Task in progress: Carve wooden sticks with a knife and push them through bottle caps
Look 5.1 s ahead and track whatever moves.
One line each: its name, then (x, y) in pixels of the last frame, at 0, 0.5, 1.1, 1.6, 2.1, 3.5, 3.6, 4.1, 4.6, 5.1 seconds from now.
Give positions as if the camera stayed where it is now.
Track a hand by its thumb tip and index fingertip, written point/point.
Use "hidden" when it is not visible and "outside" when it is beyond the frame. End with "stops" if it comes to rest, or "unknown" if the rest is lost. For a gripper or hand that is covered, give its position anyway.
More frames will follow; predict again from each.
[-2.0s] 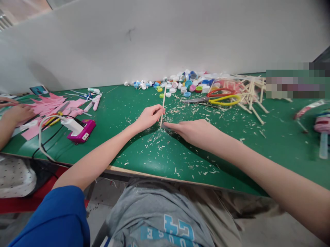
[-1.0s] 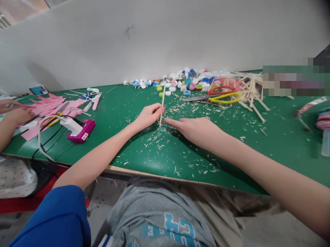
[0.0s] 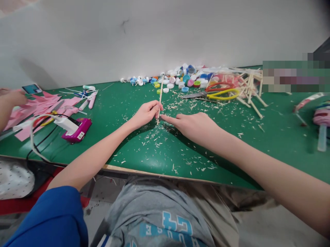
right hand: (181, 123)/(164, 116) (182, 124)/(162, 117) (182, 123)/(162, 116) (177, 127)/(162, 121) (178, 125)/(162, 117) (176, 128)/(161, 121) (176, 127)/(162, 119) (178, 126)/(163, 119) (176, 125)/(163, 118) (175, 126)/(162, 119)

